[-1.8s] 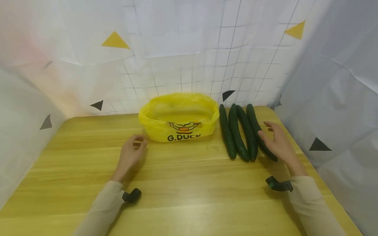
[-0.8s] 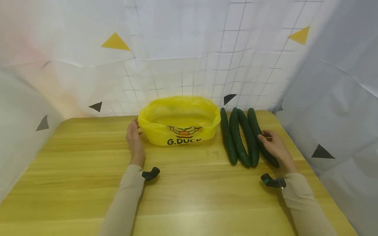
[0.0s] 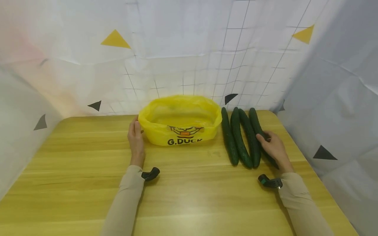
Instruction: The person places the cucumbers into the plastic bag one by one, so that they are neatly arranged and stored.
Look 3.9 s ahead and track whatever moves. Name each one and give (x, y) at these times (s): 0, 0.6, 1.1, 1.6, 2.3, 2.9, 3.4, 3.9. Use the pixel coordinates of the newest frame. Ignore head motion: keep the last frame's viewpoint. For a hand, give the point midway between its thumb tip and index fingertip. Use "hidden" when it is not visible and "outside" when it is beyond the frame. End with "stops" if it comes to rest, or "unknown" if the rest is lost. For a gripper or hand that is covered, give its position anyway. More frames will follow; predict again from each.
long dark green cucumber: (260, 136) (260, 137) (265, 137) (271, 131) (270, 122) (251, 114) (238, 108) (234, 96)
right hand: (265, 133) (266, 134) (272, 132) (277, 125) (276, 118) (268, 108) (258, 108) (254, 104)

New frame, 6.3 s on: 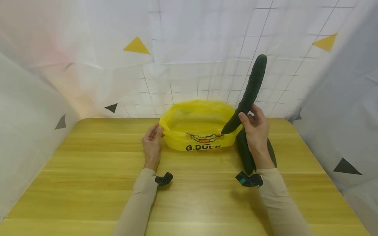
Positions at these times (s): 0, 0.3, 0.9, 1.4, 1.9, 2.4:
long dark green cucumber: (249, 98) (245, 98) (234, 98) (223, 101) (215, 108) (208, 114)
right hand: (247, 108) (244, 108) (239, 111) (233, 114) (227, 119) (222, 122)

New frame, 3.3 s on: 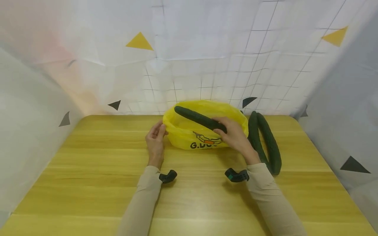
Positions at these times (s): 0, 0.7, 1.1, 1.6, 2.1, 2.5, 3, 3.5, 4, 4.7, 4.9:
long dark green cucumber: (203, 121) (200, 128) (199, 130) (201, 131) (201, 134) (202, 136) (203, 137) (202, 138) (208, 134) stops
right hand: (217, 124) (212, 129) (210, 131) (209, 133) (208, 135) (208, 137) (208, 138) (212, 137) (221, 147) (226, 139) (227, 139)

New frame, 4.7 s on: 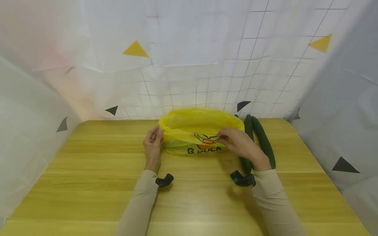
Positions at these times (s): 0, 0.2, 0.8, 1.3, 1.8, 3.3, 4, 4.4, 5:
curved dark green cucumber: (265, 142) (265, 142) (265, 142) (265, 142) (265, 142) (265, 142) (266, 143) (266, 143) (272, 138)
right hand: (221, 141) (221, 141) (249, 130) (261, 128) (265, 127) (269, 133) (267, 137) (267, 138) (273, 133)

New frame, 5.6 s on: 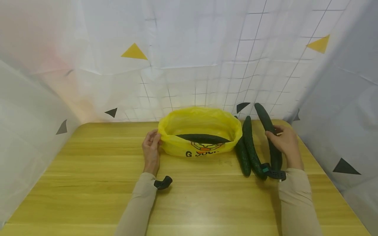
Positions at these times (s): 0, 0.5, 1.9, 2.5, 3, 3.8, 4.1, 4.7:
curved dark green cucumber: (273, 136) (273, 131) (266, 120) (267, 109) (274, 103) (280, 98) (274, 99) (254, 106)
right hand: (274, 128) (274, 123) (270, 115) (272, 109) (277, 104) (278, 101) (271, 103) (253, 109)

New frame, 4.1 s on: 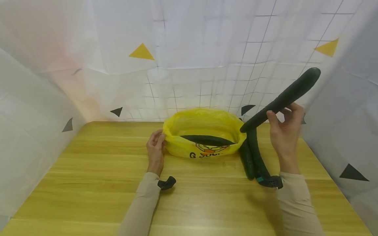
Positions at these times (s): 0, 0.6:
curved dark green cucumber: (282, 102) (261, 108)
right hand: (278, 106) (260, 111)

